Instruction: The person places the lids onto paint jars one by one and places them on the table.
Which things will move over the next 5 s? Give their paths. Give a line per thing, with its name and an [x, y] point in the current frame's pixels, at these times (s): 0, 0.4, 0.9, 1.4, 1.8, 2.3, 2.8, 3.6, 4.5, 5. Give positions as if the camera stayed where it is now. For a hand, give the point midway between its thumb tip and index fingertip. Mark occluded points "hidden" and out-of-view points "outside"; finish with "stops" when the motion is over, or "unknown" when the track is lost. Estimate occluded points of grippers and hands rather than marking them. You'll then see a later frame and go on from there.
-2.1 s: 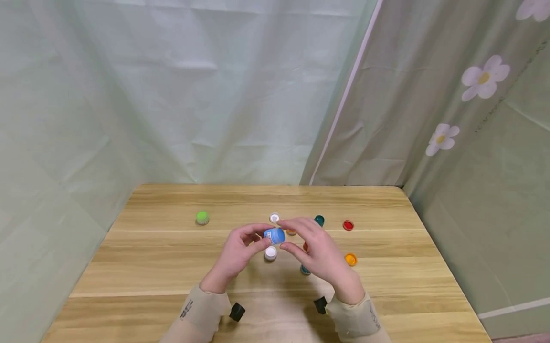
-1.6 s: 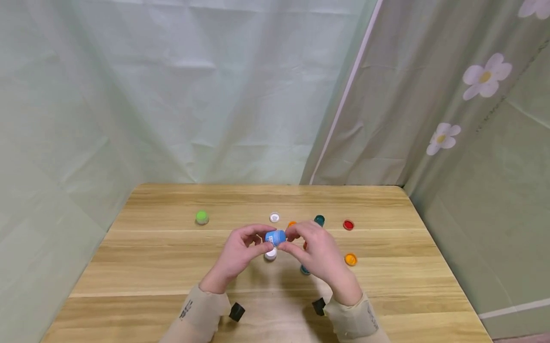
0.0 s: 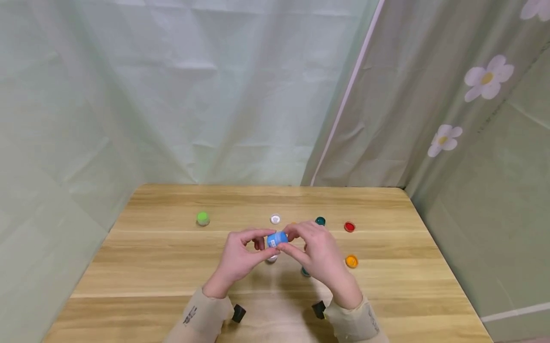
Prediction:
blue paint jar: [274, 240] [273, 238] [273, 239] [273, 240] [270, 238] [246, 224] [219, 220] [216, 217] stops
blue jar lid: [284, 238] [283, 236] [283, 236] [282, 237] [275, 235] [248, 221] [220, 217] [216, 214] stops
left hand: [268, 244] [267, 242] [268, 241] [270, 242] [265, 239] [240, 225] [214, 219] [210, 217] stops
right hand: [271, 243] [270, 241] [270, 242] [269, 242] [277, 231] [287, 226] [301, 230] [309, 239] stops

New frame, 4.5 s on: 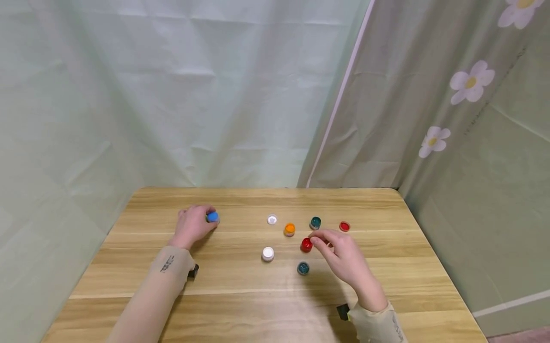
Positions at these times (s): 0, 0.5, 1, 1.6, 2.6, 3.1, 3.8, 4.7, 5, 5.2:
white paint jar: [268, 254] [268, 254] [268, 254] [268, 254] [269, 254] [263, 243] [237, 212] stops
left hand: [206, 216] [206, 216] [203, 212] [246, 244] [261, 257] [257, 247] [234, 212] stops
right hand: [301, 239] [302, 239] [305, 238] [307, 237] [303, 240] [302, 241] [274, 225] [262, 221] stops

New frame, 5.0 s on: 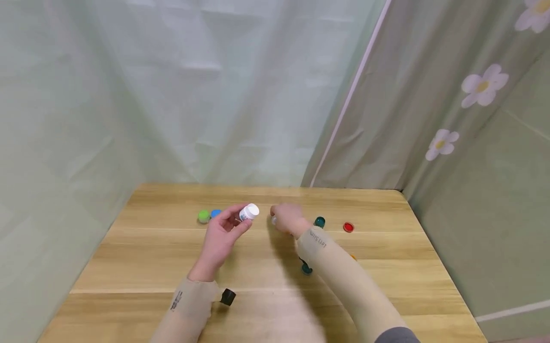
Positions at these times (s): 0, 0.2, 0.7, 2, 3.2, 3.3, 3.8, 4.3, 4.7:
white paint jar: [248, 213] [248, 214] [251, 215] [271, 226] [272, 229] stops
white jar lid: [273, 220] [273, 222] [276, 217] [293, 219] [281, 227] stops
left hand: [240, 215] [240, 214] [242, 216] [261, 226] [264, 230] stops
right hand: [266, 222] [265, 221] [262, 218] [277, 216] [268, 226] [270, 226] [271, 226] [271, 230] [270, 232]

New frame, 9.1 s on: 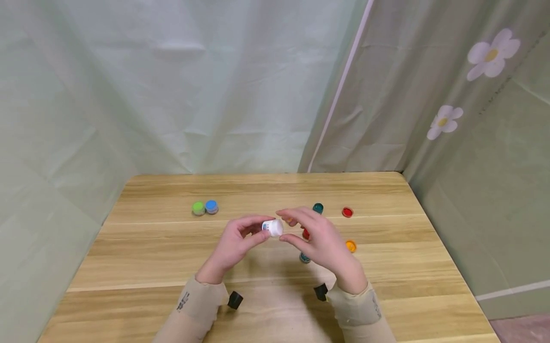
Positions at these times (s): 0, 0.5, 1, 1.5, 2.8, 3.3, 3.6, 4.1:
white paint jar: [269, 228] [269, 229] [269, 229] [272, 231] [269, 230] [267, 228] [269, 229] [251, 218]
white jar lid: [278, 228] [276, 230] [279, 228] [280, 229] [278, 229] [276, 226] [277, 228] [251, 213]
left hand: [262, 227] [262, 228] [264, 230] [266, 233] [264, 231] [261, 228] [261, 230] [245, 215]
right hand: [270, 227] [270, 232] [270, 234] [272, 232] [269, 234] [268, 231] [271, 230] [290, 227]

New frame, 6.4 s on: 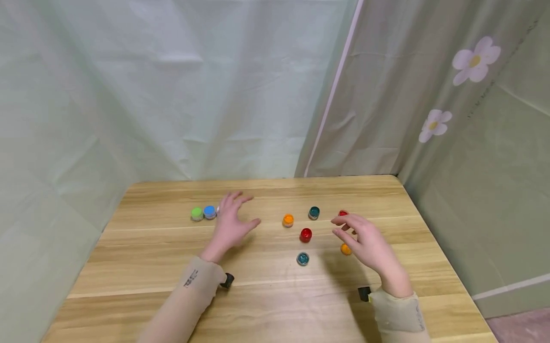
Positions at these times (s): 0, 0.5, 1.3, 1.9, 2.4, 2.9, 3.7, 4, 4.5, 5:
orange paint jar: [288, 220] [288, 220] [280, 210] [269, 214] [272, 215] [275, 219] [275, 218] [276, 218] stops
orange jar lid: [345, 250] [345, 250] [345, 250] [345, 250] [345, 250] [348, 248] [340, 232] [317, 217] [297, 212] [293, 214]
left hand: [246, 210] [279, 222] [274, 211] [261, 215] [263, 213] [264, 219] [264, 219] [266, 219] stops
right hand: [323, 228] [337, 234] [337, 233] [340, 239] [342, 242] [335, 249] [324, 231] [305, 220] [282, 214] [280, 214]

